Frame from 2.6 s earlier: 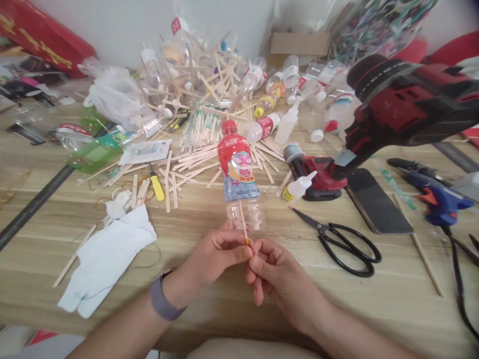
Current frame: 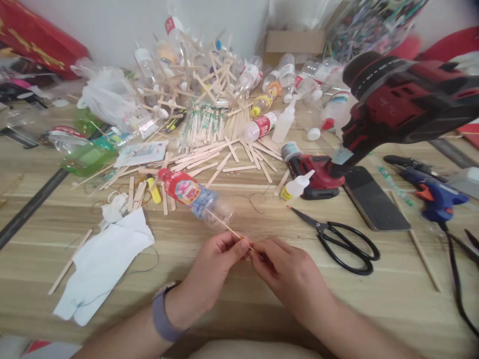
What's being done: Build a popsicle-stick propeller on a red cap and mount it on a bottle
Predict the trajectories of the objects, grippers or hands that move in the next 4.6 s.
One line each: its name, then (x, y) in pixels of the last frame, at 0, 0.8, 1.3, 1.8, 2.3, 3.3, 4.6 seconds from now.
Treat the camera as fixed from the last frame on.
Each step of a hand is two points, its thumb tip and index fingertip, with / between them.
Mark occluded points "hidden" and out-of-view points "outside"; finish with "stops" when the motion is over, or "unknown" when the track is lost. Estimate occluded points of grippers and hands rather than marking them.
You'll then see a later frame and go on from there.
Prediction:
red-labeled plastic bottle with stick propeller and skewer: (196, 196) (189, 175) (226, 173) (192, 173) (204, 185) (211, 187) (225, 182)
left hand: (254, 240)/(250, 248) (242, 238)/(243, 253) (250, 249)/(248, 267) (250, 249)/(253, 256) (249, 238)/(249, 245) (246, 241)/(255, 250) (257, 249)/(268, 249)
right hand: (257, 247)/(254, 261) (258, 253)/(256, 260) (259, 252)/(273, 271) (242, 267)/(258, 281) (253, 256)/(249, 265) (267, 245)/(254, 237) (248, 255)/(261, 288)

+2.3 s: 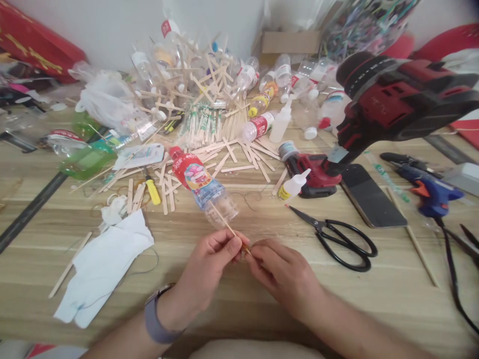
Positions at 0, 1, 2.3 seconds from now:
red-labeled plastic bottle with stick propeller and skewer: (202, 185) (209, 187) (222, 182)
left hand: (247, 237)/(248, 244) (245, 240)/(253, 248) (256, 247)/(267, 248)
right hand: (251, 254)/(248, 264) (265, 244)/(252, 236) (247, 254)/(260, 286)

